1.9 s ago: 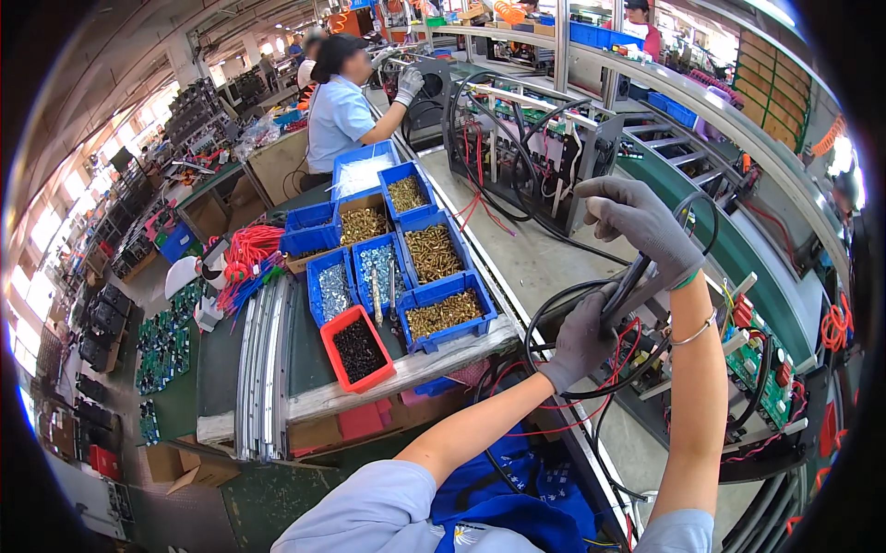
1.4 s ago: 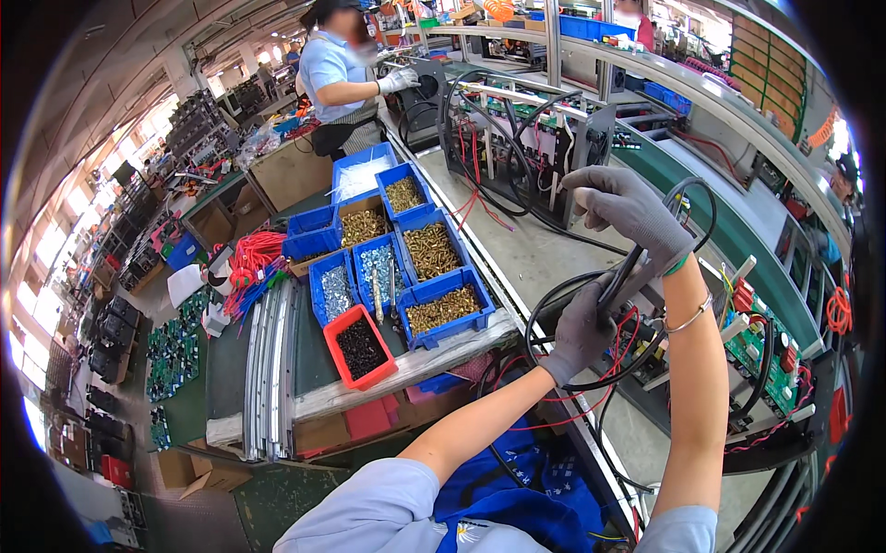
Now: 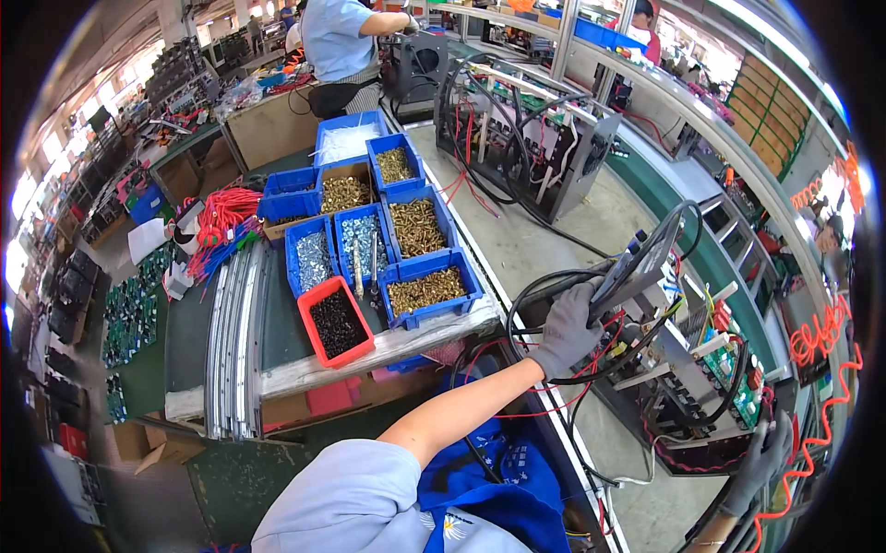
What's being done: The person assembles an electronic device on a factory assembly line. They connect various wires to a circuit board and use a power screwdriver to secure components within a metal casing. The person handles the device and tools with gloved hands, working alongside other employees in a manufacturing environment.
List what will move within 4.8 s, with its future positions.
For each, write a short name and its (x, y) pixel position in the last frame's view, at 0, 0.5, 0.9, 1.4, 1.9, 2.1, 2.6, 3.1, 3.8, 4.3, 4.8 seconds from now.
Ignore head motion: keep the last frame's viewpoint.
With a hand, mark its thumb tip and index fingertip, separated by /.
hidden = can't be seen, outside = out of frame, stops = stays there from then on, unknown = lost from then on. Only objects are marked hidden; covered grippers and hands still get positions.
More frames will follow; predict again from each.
open electronic device chassis: (685, 359) (679, 348) (673, 338) (667, 323) (670, 336) stops
thick black power cable: (523, 304) (535, 296) (531, 296) (563, 297) (597, 299) stops
white ribbon cable: (648, 470) (648, 470) (648, 470) (648, 470) (648, 470) (646, 452) (664, 462) (652, 461) stops
left hand: (600, 322)/(597, 279) (593, 325)/(593, 282) (580, 316)/(578, 276) (568, 292)/(556, 259) (570, 335)/(558, 294) (581, 450)/(597, 423) (576, 440)/(594, 425) (564, 429)/(579, 415) (634, 319)/(653, 294) (681, 241)/(682, 247) (699, 248)/(699, 242)
right hand: (771, 427)/(789, 409) (770, 406)/(786, 396) (767, 393)/(784, 381) (756, 376)/(778, 362) (682, 455)/(716, 450) (603, 477)/(616, 470) (620, 500)/(637, 480) (710, 422)/(733, 396) (694, 247)/(688, 231) (700, 251)/(702, 238) (737, 251)/(732, 243)

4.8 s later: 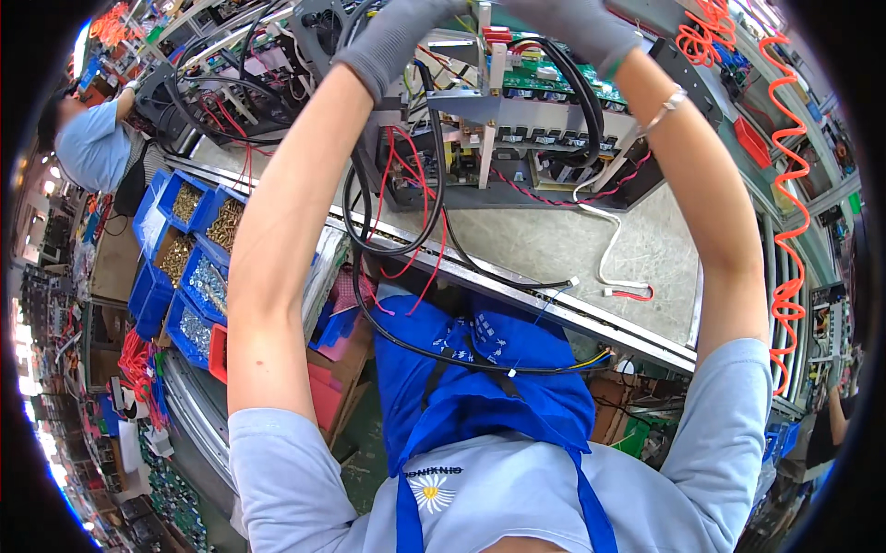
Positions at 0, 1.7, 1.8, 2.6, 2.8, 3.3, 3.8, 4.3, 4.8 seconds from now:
open electronic device chassis: (512, 118) (507, 117) (514, 111) (532, 104) (527, 107) (511, 116) stops
thick black power cable: (357, 207) (364, 164) (365, 173) (351, 224) (341, 255) (361, 169) stops
left hand: (456, 18)/(457, 14) (378, 199)/(358, 193) (383, 200)/(364, 193) (416, 244)/(382, 221) (406, 269)/(364, 242) (443, 340)/(435, 325) (526, 329)/(533, 318) (537, 349)/(545, 339) (549, 346)/(554, 333)
right hand: outside (428, 33)/(418, 19) (433, 32)/(422, 20) (455, 28)/(433, 18) (440, 1)/outside (482, 279)/(473, 264) (676, 316)/(683, 302) (746, 448)/(744, 455) (786, 457)/(782, 469)

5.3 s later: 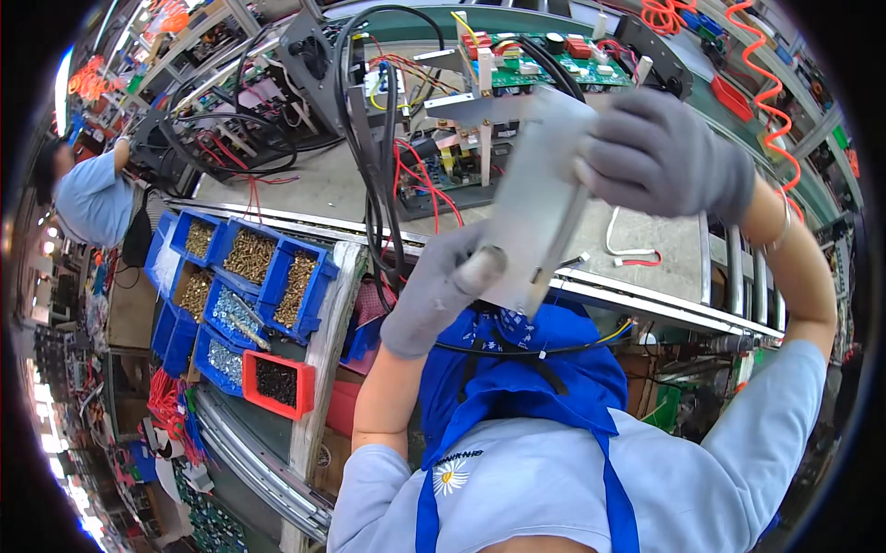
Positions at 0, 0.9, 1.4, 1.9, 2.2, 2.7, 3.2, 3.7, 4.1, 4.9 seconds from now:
silver metal plate: (537, 200) (448, 102) (445, 80) (444, 81) (442, 84) stops
pneumatic screwdriver: hidden hidden hidden hidden hidden hidden (725, 348) (745, 318) (672, 262) (663, 249)
left hand: (506, 243)/(523, 221) (421, 99)/(442, 103) (443, 99)/(457, 112) (450, 110)/(458, 118) (441, 110)/(449, 120) (425, 200)/(436, 201) (433, 280)/(435, 271) (260, 320)/(254, 319) (293, 380)/(284, 375) (238, 377)/(249, 359)
right hand: (602, 179)/(594, 163) (561, 32)/(564, 26) (561, 30)/(565, 27) (562, 30)/(565, 26) (563, 32)/(565, 26) (801, 309)/(831, 318) (725, 323)/(739, 320) (761, 302)/(766, 278) (683, 253)/(686, 208) (619, 251)/(639, 205)

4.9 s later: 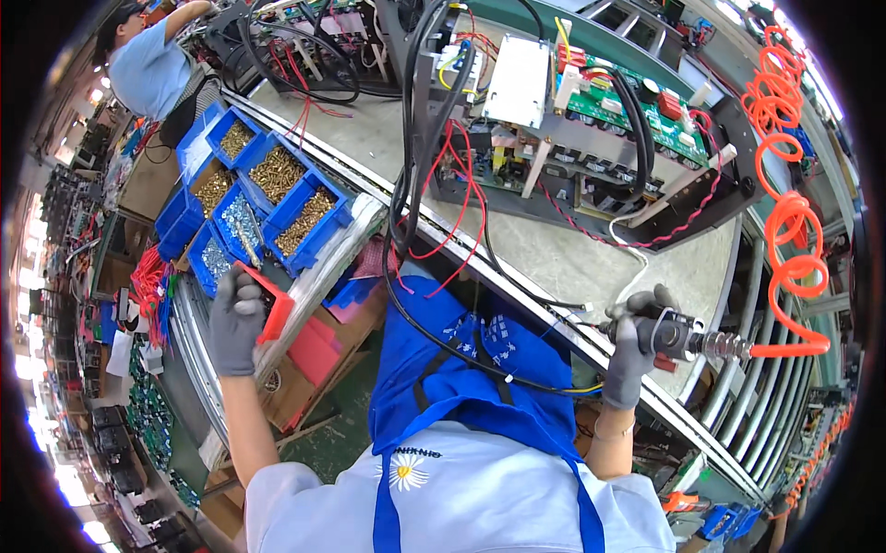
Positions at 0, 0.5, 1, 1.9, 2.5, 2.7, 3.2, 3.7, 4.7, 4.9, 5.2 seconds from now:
pneumatic screwdriver: (664, 336) (717, 372) (675, 293) (699, 41) (599, 1) (588, 2) (570, 3) (571, 1) (730, 201) (742, 172) (731, 147)
left hand: (221, 284)/(237, 270) (500, 215)/(527, 234) (483, 186)/(513, 198) (506, 103)/(525, 140) (527, 111)/(532, 132) (527, 112)/(532, 133) (527, 114)/(533, 129) (502, 172)/(526, 167) (482, 165)/(509, 168) (481, 158)/(506, 163) (479, 153)/(503, 156)
right hand: (623, 318)/(662, 284) (726, 398)/(838, 258) (676, 333)/(758, 176) (648, 3)/outside outside outside outside outside (701, 174)/(709, 45) (688, 147)/(700, 26) (686, 127)/(690, 16)

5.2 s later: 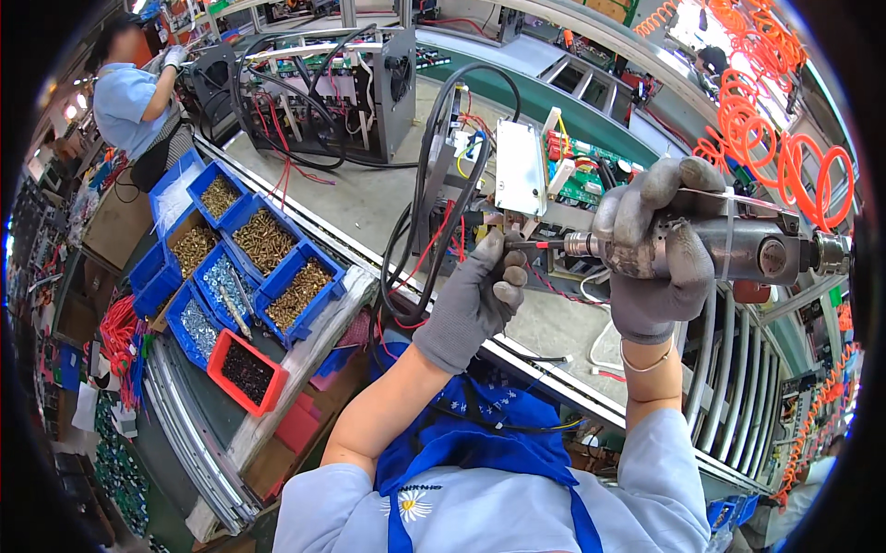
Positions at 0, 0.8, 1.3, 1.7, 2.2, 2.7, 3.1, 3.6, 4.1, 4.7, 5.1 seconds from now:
pneumatic screwdriver: (706, 249) (653, 331) (646, 291) (656, 275) (674, 156) (645, 111) (642, 105) (641, 104) (609, 67) (590, 82) (592, 70)
left hand: (487, 234)/(508, 237) (500, 323)/(518, 332) (528, 315)/(534, 331) (499, 299)/(514, 310) (527, 205)/(531, 237) (527, 207)/(530, 229) (529, 203)/(529, 224) (528, 204)/(528, 223) (535, 210)/(526, 216) stops
right hand: (681, 239)/(692, 156) (643, 343)/(656, 293) (631, 296)/(639, 274) (652, 282)/(654, 255) (653, 136)/(643, 97) (624, 103)/(602, 85) (622, 96)/(600, 75) (623, 100)/(604, 62) (574, 59)/(570, 47) (623, 34)/(587, 21) (576, 46)/(586, 29)

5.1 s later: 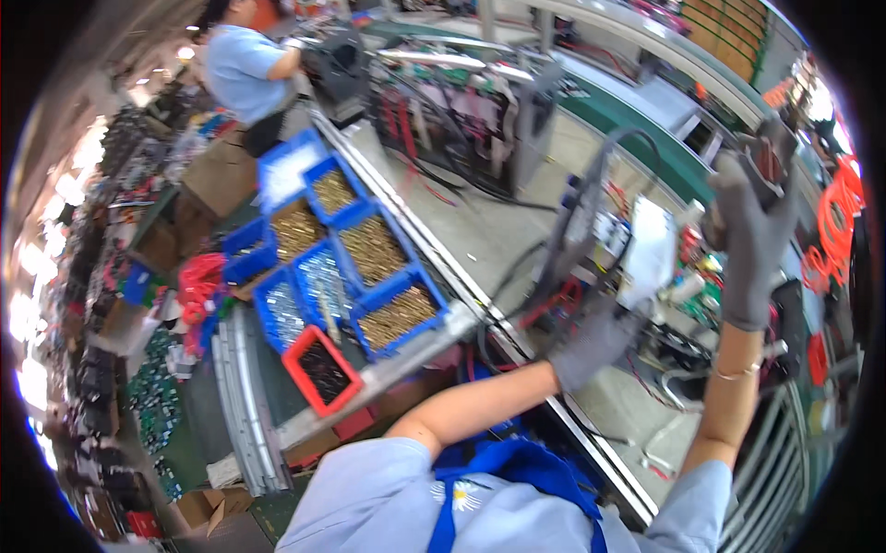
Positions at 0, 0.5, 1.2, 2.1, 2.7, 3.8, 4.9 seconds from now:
pneumatic screwdriver: (748, 187) (749, 204) (755, 222) (732, 236) (741, 459) (731, 452) (752, 413)
left hand: (644, 304)/(638, 303) (646, 298)/(637, 317) (647, 299)/(642, 320) (646, 297)/(639, 321) (590, 368)/(602, 372) (587, 367)/(600, 374) (657, 254)/(626, 258)
right hand: (740, 158)/(749, 132) (737, 172)/(742, 162) (785, 152)/(769, 138) (748, 171)/(751, 159) (746, 463)/(800, 412) (721, 469)/(764, 447) (765, 433)/(805, 392)

